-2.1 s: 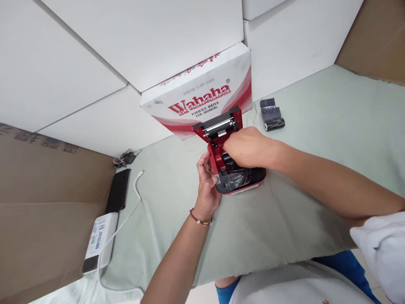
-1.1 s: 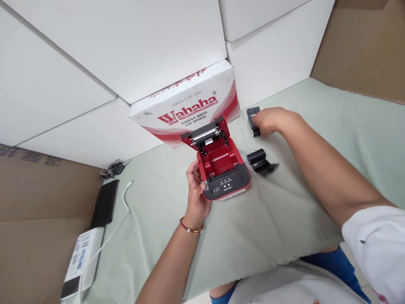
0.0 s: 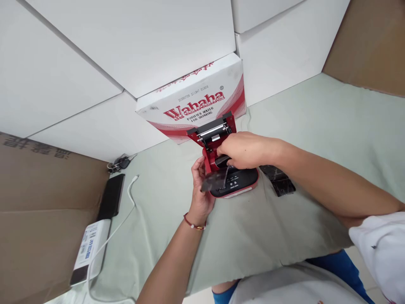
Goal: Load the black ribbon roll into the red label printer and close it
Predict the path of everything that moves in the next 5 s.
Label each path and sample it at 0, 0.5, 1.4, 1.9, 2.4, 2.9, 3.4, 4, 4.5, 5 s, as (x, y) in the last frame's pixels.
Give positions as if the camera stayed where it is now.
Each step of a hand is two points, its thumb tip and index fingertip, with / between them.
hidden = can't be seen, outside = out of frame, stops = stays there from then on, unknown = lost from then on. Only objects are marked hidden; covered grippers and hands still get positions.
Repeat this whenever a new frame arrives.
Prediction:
black ribbon roll with short tail: (271, 171) (271, 171) (271, 171) (271, 171) (271, 171) (271, 171) (271, 171) (271, 171) (263, 155) (237, 163)
black ribbon roll with long tail: (224, 161) (227, 162) (229, 181) (229, 181) (233, 185) (228, 160) (226, 161) (250, 141) (299, 169) (299, 169)
left hand: (209, 179)/(203, 158) (209, 184)/(205, 164) (226, 200)/(217, 183) (204, 181)/(204, 169) (211, 178)/(187, 153) (213, 178)/(192, 153) (211, 178)/(202, 157) stops
right hand: (231, 162)/(223, 161) (228, 161)/(226, 165) (245, 159)/(248, 169) unknown

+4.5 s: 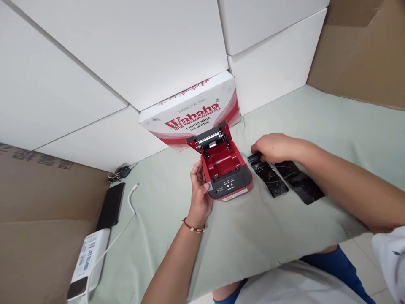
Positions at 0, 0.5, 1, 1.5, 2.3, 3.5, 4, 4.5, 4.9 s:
black ribbon roll with short tail: (258, 159) (232, 166) (223, 166) (224, 163) (229, 186) (223, 181) (229, 187) (226, 176) (225, 169)
left hand: (209, 181)/(201, 162) (209, 181)/(202, 162) (209, 182)/(202, 162) (209, 181)/(201, 162) (225, 202)/(229, 190) (200, 182)/(199, 172) (209, 182)/(188, 158) (210, 181)/(199, 159) (210, 182)/(201, 160)
right hand: (266, 157)/(256, 155) (243, 161)/(234, 165) (234, 165)/(229, 167) (214, 126)/(204, 122) (245, 168)/(246, 171) unknown

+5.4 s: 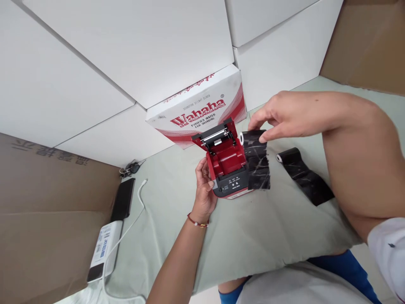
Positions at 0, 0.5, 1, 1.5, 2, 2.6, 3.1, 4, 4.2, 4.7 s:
black ribbon roll with short tail: (254, 140) (262, 164) stops
black ribbon roll with long tail: (289, 157) (289, 157) (282, 164) (228, 164) (233, 180) (233, 180) (233, 180) (234, 182) (228, 164) (228, 163)
left hand: (214, 180)/(206, 159) (214, 180)/(206, 159) (214, 181)/(207, 159) (214, 181)/(207, 159) (213, 180)/(203, 158) (197, 177)/(209, 165) (210, 179)/(208, 167) (214, 181)/(203, 159) (213, 180)/(207, 161) (214, 181)/(208, 162)
right hand: (259, 139)/(249, 138) (279, 148)/(273, 147) (285, 162)/(268, 165) (235, 163)/(230, 165) (220, 130)/(212, 127) (256, 164)/(251, 171) (252, 159)/(248, 169) (241, 173)/(241, 182) (232, 157)/(228, 159) (235, 159)/(227, 160)

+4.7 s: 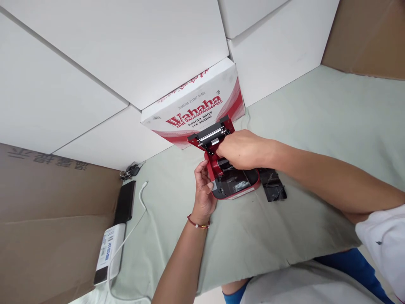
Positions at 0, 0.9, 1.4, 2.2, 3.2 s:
black ribbon roll with short tail: (271, 179) (271, 179) (263, 158) (228, 167) (231, 174)
black ribbon roll with long tail: (227, 163) (271, 143) (283, 156) stops
left hand: (213, 182)/(207, 162) (212, 182)/(206, 163) (213, 182)/(206, 163) (213, 182)/(207, 162) (231, 199)/(239, 197)
right hand: (234, 158)/(227, 160) (276, 138)/(269, 138) (268, 157)/(261, 157) (234, 160)/(231, 164) (228, 144)/(225, 149)

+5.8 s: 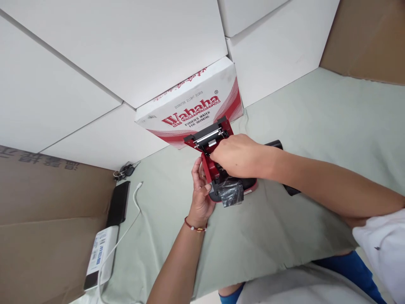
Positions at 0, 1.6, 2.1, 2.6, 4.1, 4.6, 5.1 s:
black ribbon roll with long tail: (274, 147) (275, 152) (228, 165) (228, 171) (232, 187) (229, 177) (225, 166)
left hand: (212, 183)/(200, 158) (210, 183)/(202, 158) (211, 183)/(203, 159) (211, 184)/(202, 159) (201, 185)/(205, 172) (210, 182)/(183, 157) (211, 185)/(190, 157)

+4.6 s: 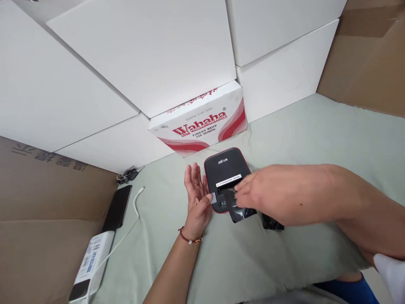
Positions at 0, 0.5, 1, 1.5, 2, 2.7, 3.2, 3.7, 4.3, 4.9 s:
black ribbon roll with short tail: (272, 222) (272, 222) (272, 222) (272, 222) (278, 175) (227, 171) (224, 176) (226, 179) (222, 191) (222, 191)
black ribbon roll with long tail: (233, 188) (231, 177) (226, 178) (284, 174) (261, 198) stops
left hand: (214, 192)/(190, 166) (214, 195)/(196, 166) (205, 183)/(209, 168) (207, 200)/(207, 201) (208, 194)/(211, 195) (211, 181)/(210, 181) (240, 218)/(231, 198) (236, 209)/(244, 214) (215, 213)/(208, 190) (215, 194)/(193, 167)

